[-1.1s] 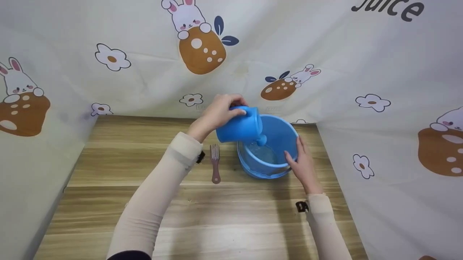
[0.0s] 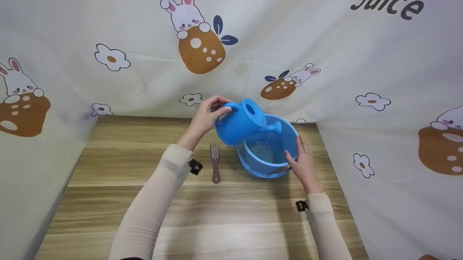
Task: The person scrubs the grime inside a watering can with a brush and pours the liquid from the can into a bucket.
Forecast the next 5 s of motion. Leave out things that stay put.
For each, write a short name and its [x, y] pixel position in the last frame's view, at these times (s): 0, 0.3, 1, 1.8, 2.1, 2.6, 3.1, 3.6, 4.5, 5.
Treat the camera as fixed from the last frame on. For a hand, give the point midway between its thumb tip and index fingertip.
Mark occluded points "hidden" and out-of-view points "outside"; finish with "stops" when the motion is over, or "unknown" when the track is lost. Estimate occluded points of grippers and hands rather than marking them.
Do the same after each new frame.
blue plastic watering can: [240, 123] [240, 123] [243, 119] [244, 118] [241, 123] [233, 120] [221, 122] [210, 123] [183, 130] [172, 138]
left hand: [228, 107] [224, 108] [222, 105] [217, 109] [216, 112] [206, 113] [193, 116] [180, 119] [155, 132] [148, 141]

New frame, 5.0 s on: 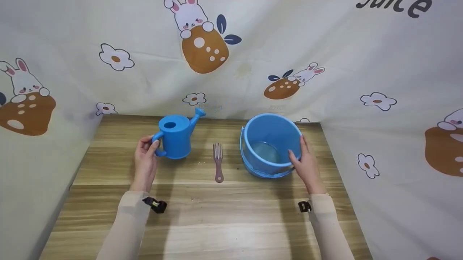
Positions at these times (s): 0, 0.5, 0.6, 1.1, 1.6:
blue plastic watering can: [175, 137] [167, 141] [167, 141] [167, 145] [169, 148]
left hand: [152, 141] [147, 145] [147, 146] [148, 151] [153, 156]

